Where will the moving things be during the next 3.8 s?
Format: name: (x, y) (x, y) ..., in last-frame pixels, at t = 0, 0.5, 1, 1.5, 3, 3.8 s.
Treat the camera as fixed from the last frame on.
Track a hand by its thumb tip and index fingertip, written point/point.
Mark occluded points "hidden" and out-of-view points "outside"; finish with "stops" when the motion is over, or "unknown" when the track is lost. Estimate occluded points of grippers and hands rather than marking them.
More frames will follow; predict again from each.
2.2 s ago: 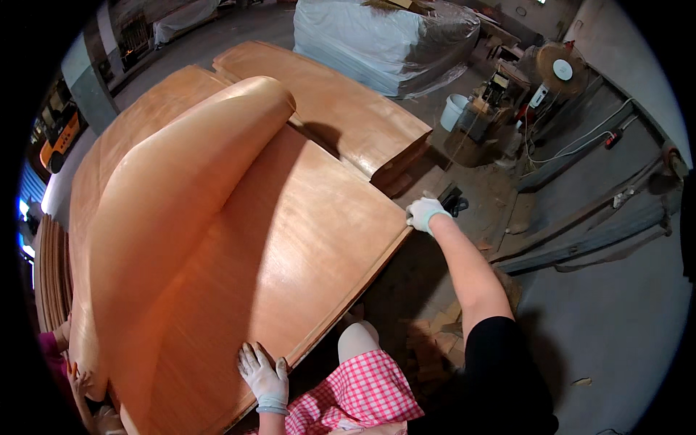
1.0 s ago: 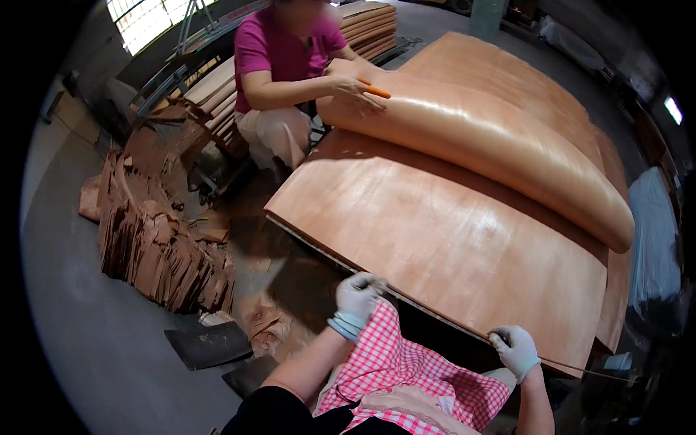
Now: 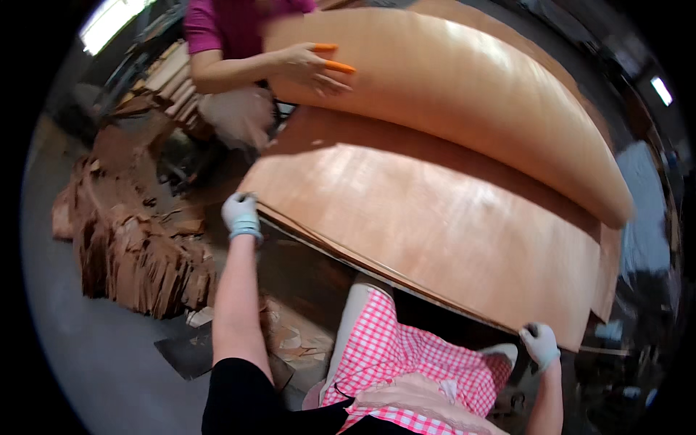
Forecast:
thin brown paper tape strip: (386, 276) (418, 292) (494, 321) (534, 334) (390, 276) (501, 321)
left hand: (249, 196)/(244, 196) (240, 194)/(236, 195) (474, 303)/(478, 277) (474, 306)/(481, 280) (249, 196)/(246, 196) (492, 311)/(496, 279)
right hand: (519, 330)/(521, 331) (518, 328)/(524, 329) (507, 325)/(511, 326) (567, 345)/(566, 342) (534, 327)/(535, 330) (508, 322)/(512, 324)

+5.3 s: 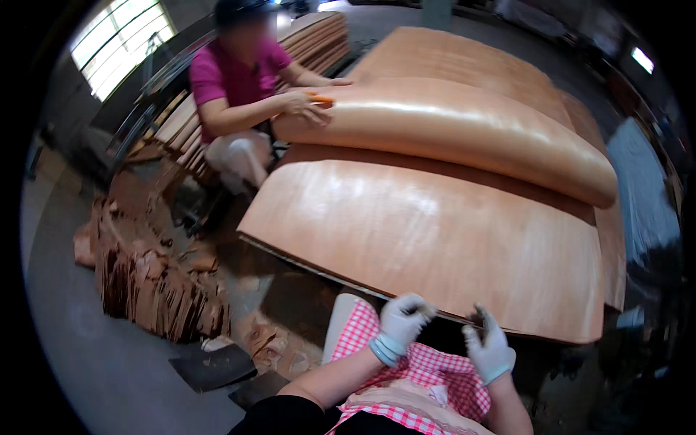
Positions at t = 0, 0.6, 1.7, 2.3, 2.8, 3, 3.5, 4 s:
thin brown paper tape strip: (455, 318) (377, 288) (530, 335) (527, 332) (582, 336) (538, 335) (539, 332) (566, 337)
large thin wood veneer sheet: hidden hidden (567, 174) (567, 174) (510, 255) (511, 258) (490, 250) (479, 247)
left hand: (428, 310)/(426, 310) (256, 230)/(250, 229) (472, 314)/(476, 285) (470, 312)/(475, 284) (443, 314)/(448, 300) (449, 317)/(444, 309) (448, 305)/(441, 300) (443, 306)/(435, 297)
right hand: (470, 330)/(475, 317) (526, 329)/(534, 331) (575, 344)/(574, 342) (562, 343)/(562, 334) (541, 334)/(542, 327) (543, 338)/(544, 338) (546, 336)/(546, 333) (574, 341)/(577, 336)

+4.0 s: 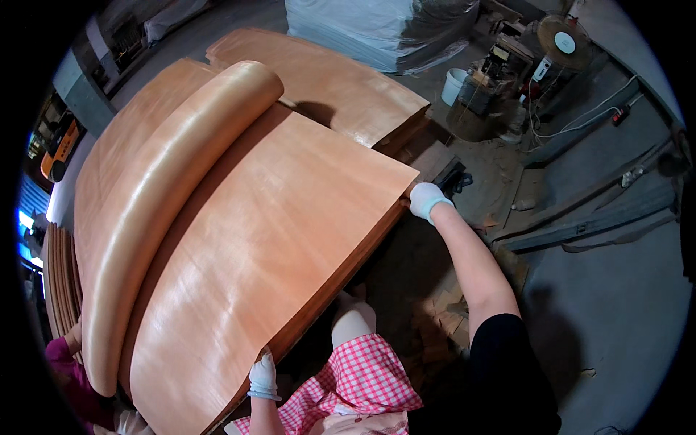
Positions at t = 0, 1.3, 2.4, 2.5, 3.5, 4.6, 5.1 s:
thin brown paper tape strip: (391, 212) (369, 240) (242, 386) (241, 391) (253, 380) (350, 266) (405, 205)
large thin wood veneer sheet: (261, 250) (261, 267) stops
left hand: (271, 352)/(266, 347) (316, 358)/(297, 349) (205, 415)/(204, 417) (201, 418)/(201, 420) outside (281, 338)/(259, 320) (311, 344)/(296, 337)
right hand: (403, 203)/(401, 194) (319, 306)/(326, 297) (306, 323)/(310, 313) (313, 317)/(317, 306) (321, 308)/(335, 293) (404, 200)/(406, 196) (358, 270)/(360, 263)

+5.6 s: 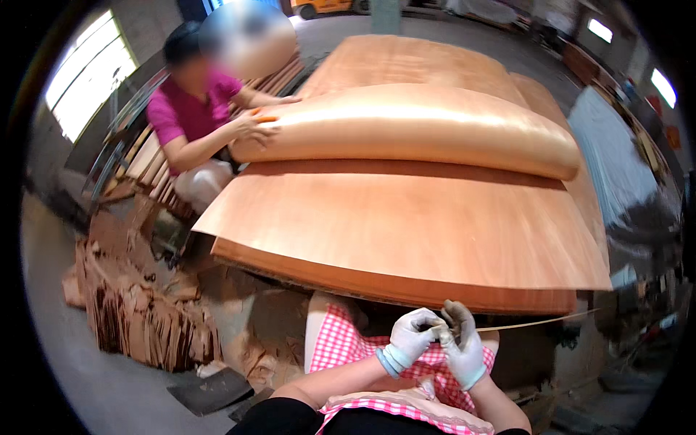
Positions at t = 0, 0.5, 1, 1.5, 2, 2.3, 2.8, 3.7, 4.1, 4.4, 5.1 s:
thin brown paper tape strip: (517, 324) (362, 292) (360, 288) (457, 306) (504, 312) (514, 313) (588, 306) (349, 288) (356, 289) (421, 305) (515, 309)
left hand: (441, 328)/(440, 327) (253, 257)/(251, 257) (235, 250)/(233, 251) (423, 286)/(416, 257) unknown
right hand: (442, 332)/(451, 309) (516, 311)/(518, 310) (489, 307)/(500, 310) (472, 304)/(481, 305) (555, 313)/(553, 311) (564, 315)/(563, 314) (543, 311)/(544, 312) (506, 309)/(507, 309) (499, 309)/(511, 308) (490, 308)/(499, 308) (560, 312)/(558, 310)

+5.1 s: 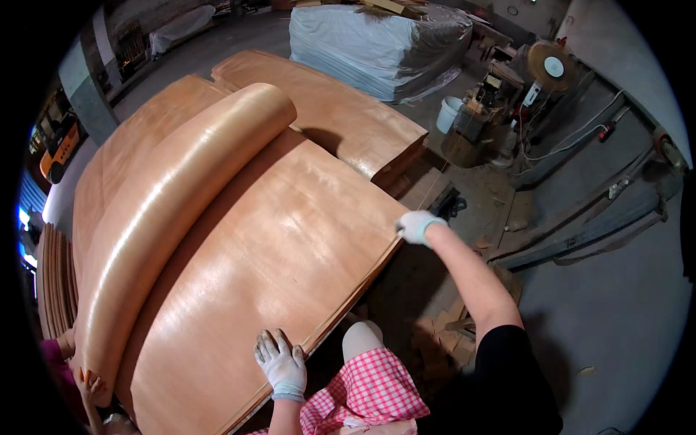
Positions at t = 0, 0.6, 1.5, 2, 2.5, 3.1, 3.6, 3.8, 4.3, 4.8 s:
thin brown paper tape strip: (353, 291) (352, 296) (314, 393) (261, 401) (230, 429) (245, 406) (304, 348) (319, 329) (359, 289) (385, 267)
left hand: (297, 349)/(275, 332) (296, 353)/(272, 338) (283, 410)/(288, 408) (218, 426)/(219, 425) outside outside (293, 351)/(260, 339) (291, 355)/(254, 342) (291, 363)/(253, 348) (328, 367)/(308, 358)
right hand: (402, 235)/(400, 233) (412, 224)/(415, 222) (273, 426)/(260, 402) (321, 358)/(322, 354) (313, 345)/(322, 337) (313, 330)/(325, 316) (308, 341)/(318, 328) (332, 317)/(336, 309) (413, 218)/(415, 217) (346, 328)/(345, 321)

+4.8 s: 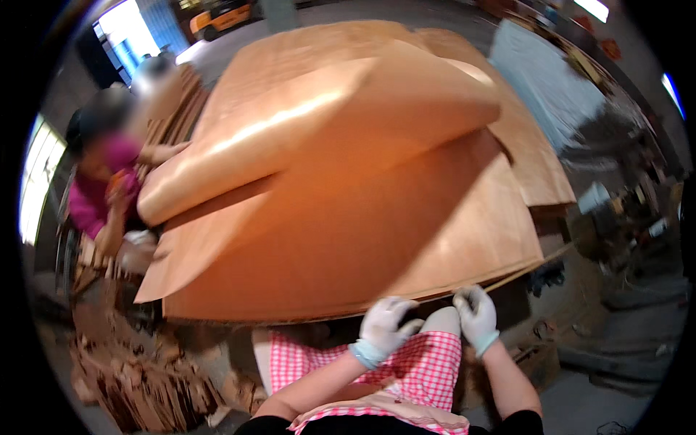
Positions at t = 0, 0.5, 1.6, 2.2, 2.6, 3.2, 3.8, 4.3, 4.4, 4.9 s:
thin brown paper tape strip: (517, 273) (344, 319) (384, 299) (469, 281) (468, 280) (493, 296) (283, 315) (317, 312) (346, 308) (432, 287)
left hand: (421, 323)/(411, 305) (310, 322)/(308, 323) (326, 294)/(306, 269) (373, 297)/(356, 268) (368, 300)/(351, 270) (414, 331)/(413, 316) (188, 312)/(188, 312) (178, 314)/(174, 314) (180, 299)/(166, 300) (402, 288)/(396, 266)
right hand: (456, 301)/(457, 295) (380, 323)/(381, 315) (421, 290)/(430, 286) (527, 265)/(525, 263) (532, 261)/(531, 262) (414, 330)/(412, 325) (453, 284)/(455, 283) (452, 284)/(465, 278) (457, 289)/(470, 284) (446, 284)/(449, 283)

